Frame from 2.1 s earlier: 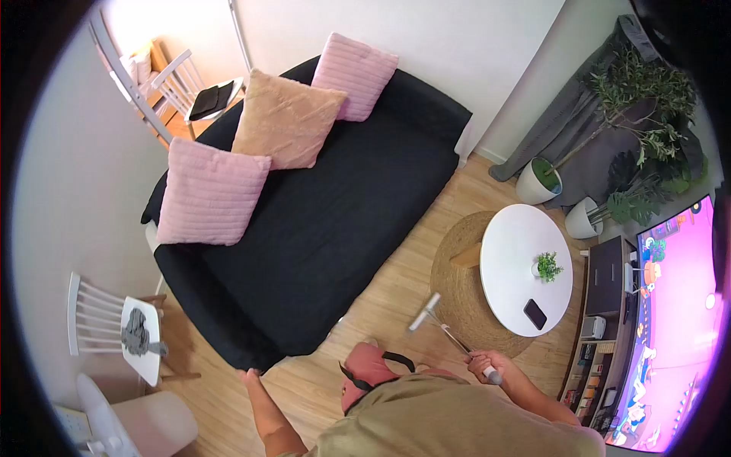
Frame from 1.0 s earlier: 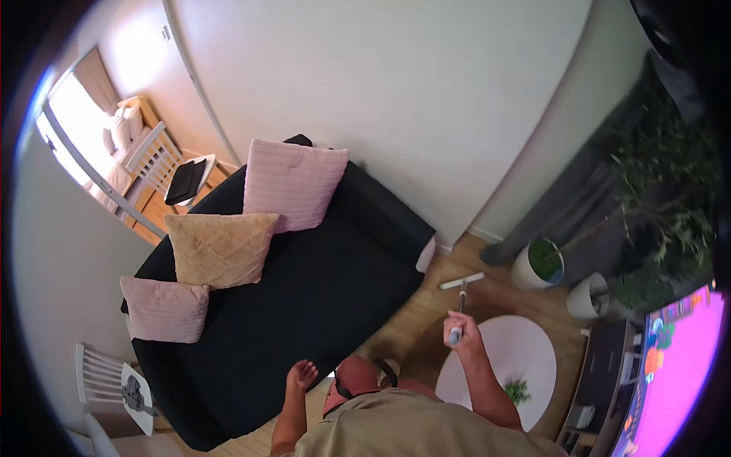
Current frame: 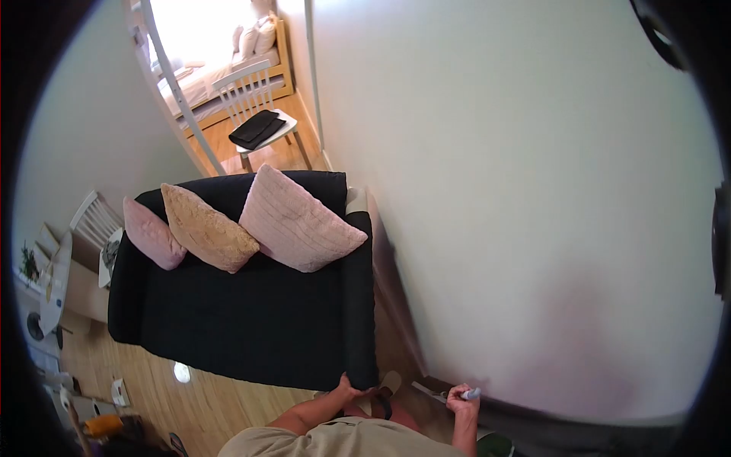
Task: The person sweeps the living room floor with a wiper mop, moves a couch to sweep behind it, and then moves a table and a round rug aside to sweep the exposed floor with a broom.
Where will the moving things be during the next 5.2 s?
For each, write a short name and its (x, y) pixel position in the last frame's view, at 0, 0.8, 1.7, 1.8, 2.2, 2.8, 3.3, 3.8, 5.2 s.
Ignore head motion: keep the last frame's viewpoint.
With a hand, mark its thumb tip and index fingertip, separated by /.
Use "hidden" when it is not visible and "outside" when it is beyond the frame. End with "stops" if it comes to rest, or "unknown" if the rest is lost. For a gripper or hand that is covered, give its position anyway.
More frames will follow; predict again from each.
white broom with metal handle: (441, 398) (454, 406) (407, 452) (403, 450) (385, 369) (373, 367) outside outside outside
black-covered couch: (246, 303) (256, 310) (257, 302) (259, 303) (265, 297) (250, 278) stops
left hand: (349, 366)/(367, 370) (340, 356)/(354, 353) (338, 327)/(357, 335) (339, 327)/(358, 335) (344, 327)/(361, 330) (286, 391)/(286, 390) (214, 430)/(224, 429) (174, 414)/(181, 414) (159, 440)/(165, 443)
right hand: (469, 381)/(471, 387) (471, 392)/(473, 397) outside outside (395, 416)/(401, 408) (380, 408)/(384, 399) outside outside outside

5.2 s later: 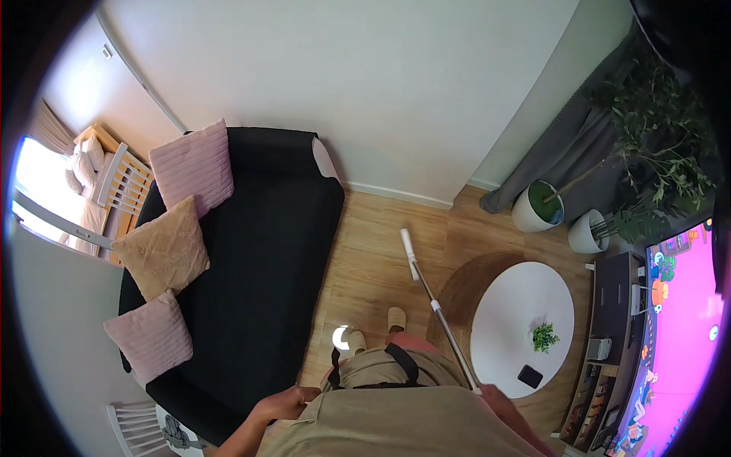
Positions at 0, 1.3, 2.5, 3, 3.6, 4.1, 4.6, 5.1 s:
white broom with metal handle: (436, 306) (444, 210) (380, 136) (315, 133) (438, 222) (470, 251) (402, 378) (456, 324)
left hand: (318, 406)/(328, 399) (385, 264)/(377, 259) (310, 136)/(305, 121) (310, 136)/(311, 126) (374, 218)/(368, 206) (394, 308)/(388, 296) (361, 401)/(355, 392) (379, 430)/(373, 423)
right hand: (470, 393)/(470, 396) (485, 262)/(483, 260) (432, 143)/(427, 139) (352, 139)/(349, 140) (484, 259)/(480, 252) (474, 288)/(473, 285) (438, 413)/(436, 403) (464, 357)/(461, 356)

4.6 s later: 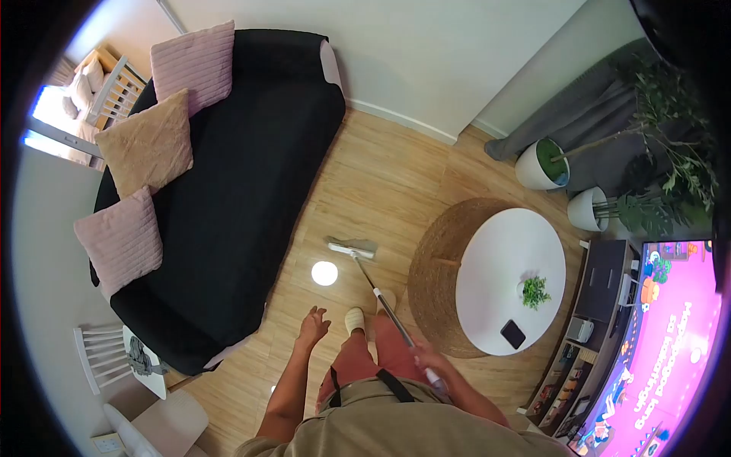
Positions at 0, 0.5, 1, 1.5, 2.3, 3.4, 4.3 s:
white broom with metal handle: (379, 295) (446, 247) (406, 362) (437, 202) (355, 401) (372, 451) (381, 245)
left hand: (328, 318)/(324, 306) (345, 357)/(339, 347) (369, 372)/(362, 363) (362, 378)/(355, 370) (352, 413)/(345, 405) (356, 441)/(350, 434) (373, 395)/(366, 387)
right hand: (415, 345)/(414, 334) (450, 286)/(447, 285) (459, 390)/(453, 382) (427, 233)/(425, 228) (399, 423)/(396, 417) (418, 455)/(414, 450) (397, 285)/(399, 274)

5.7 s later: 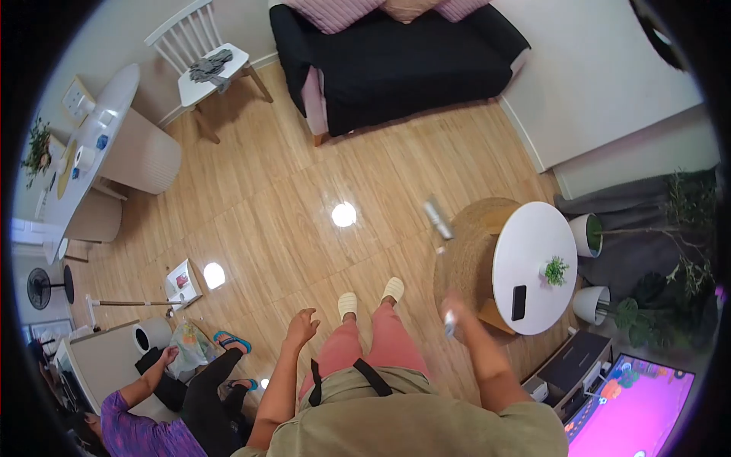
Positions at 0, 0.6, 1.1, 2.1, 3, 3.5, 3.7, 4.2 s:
white broom with metal handle: (441, 251) (430, 225) (426, 171) (391, 284) (257, 261) (178, 256) (166, 282) (191, 365)
white long-handled dustpan: (182, 287) (182, 287) (182, 287) (182, 287) (182, 287) (168, 302) (180, 325) (192, 353)
left hand: (318, 319)/(314, 308) (346, 279)/(343, 267) (356, 281)/(350, 272) (269, 363)/(263, 353) (93, 305)/(77, 299) (91, 342)/(86, 340) (99, 369)/(93, 368) (127, 394)/(119, 391)
right hand: (444, 293)/(443, 290) (467, 280)/(460, 273) (427, 210)/(428, 206) (395, 332)/(396, 326) (279, 313)/(282, 308) (194, 289)/(197, 277) (187, 309)/(188, 295) (228, 388)/(227, 379)

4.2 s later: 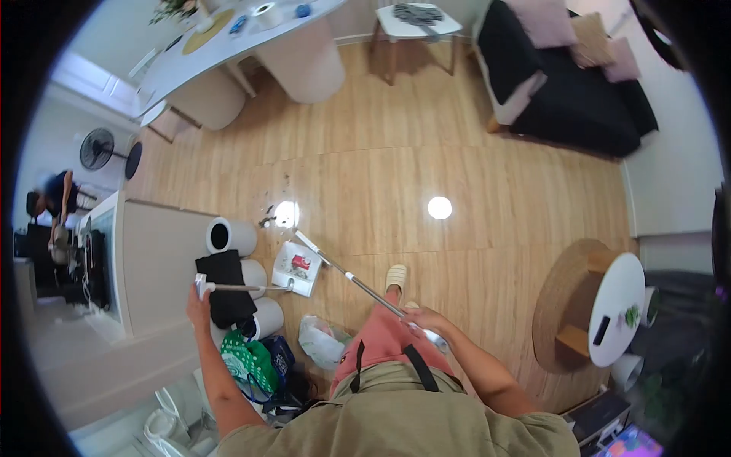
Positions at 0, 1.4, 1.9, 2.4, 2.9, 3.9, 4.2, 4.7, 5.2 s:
white broom with metal handle: (352, 278) (465, 289) (534, 245) (583, 183) (573, 132) (564, 117) (549, 112) (528, 122) (480, 186)
left hand: (207, 287)/(194, 279) (378, 217)/(373, 196) (512, 91)/(500, 91) (529, 25)/(531, 37) outside/(525, 3) outside (533, 23)/(524, 37) (346, 78)/(353, 95) (247, 228)/(249, 230)
right hand: (404, 317)/(398, 307) (447, 387)/(449, 385) (572, 391)/(576, 390) (597, 218)/(601, 226) (603, 150)/(613, 162) (590, 133)/(598, 143) (583, 127)/(589, 133) (558, 144)/(565, 149) (503, 206)/(511, 207)

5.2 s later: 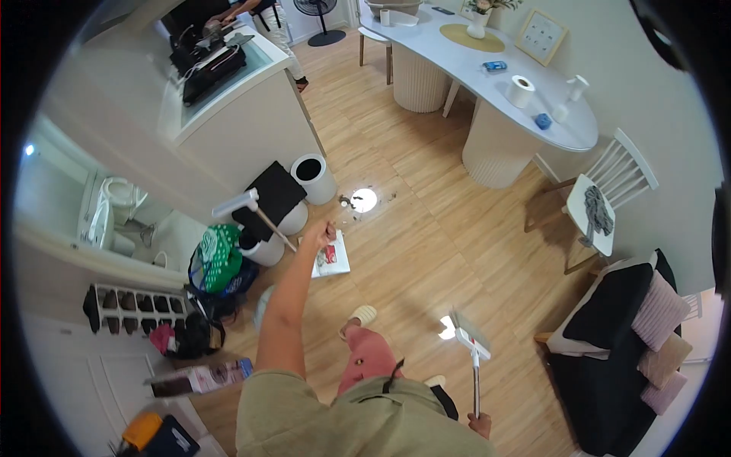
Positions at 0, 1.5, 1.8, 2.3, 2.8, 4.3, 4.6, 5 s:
white broom with metal handle: (476, 383) (391, 279) (441, 351) (464, 400) (501, 453) outside (487, 446) (411, 340)
left hand: (329, 215)/(328, 219) (325, 209)/(323, 206) (359, 212)/(362, 209) (502, 244)/(480, 242) (577, 361)/(576, 358) (391, 257)/(385, 257) (328, 235)/(330, 208) (340, 239)/(343, 220)
right hand: (470, 409)/(472, 415) (374, 328)/(374, 324) (396, 384)/(399, 380) outside outside outside (472, 439)/(473, 439) (370, 355)/(369, 359)

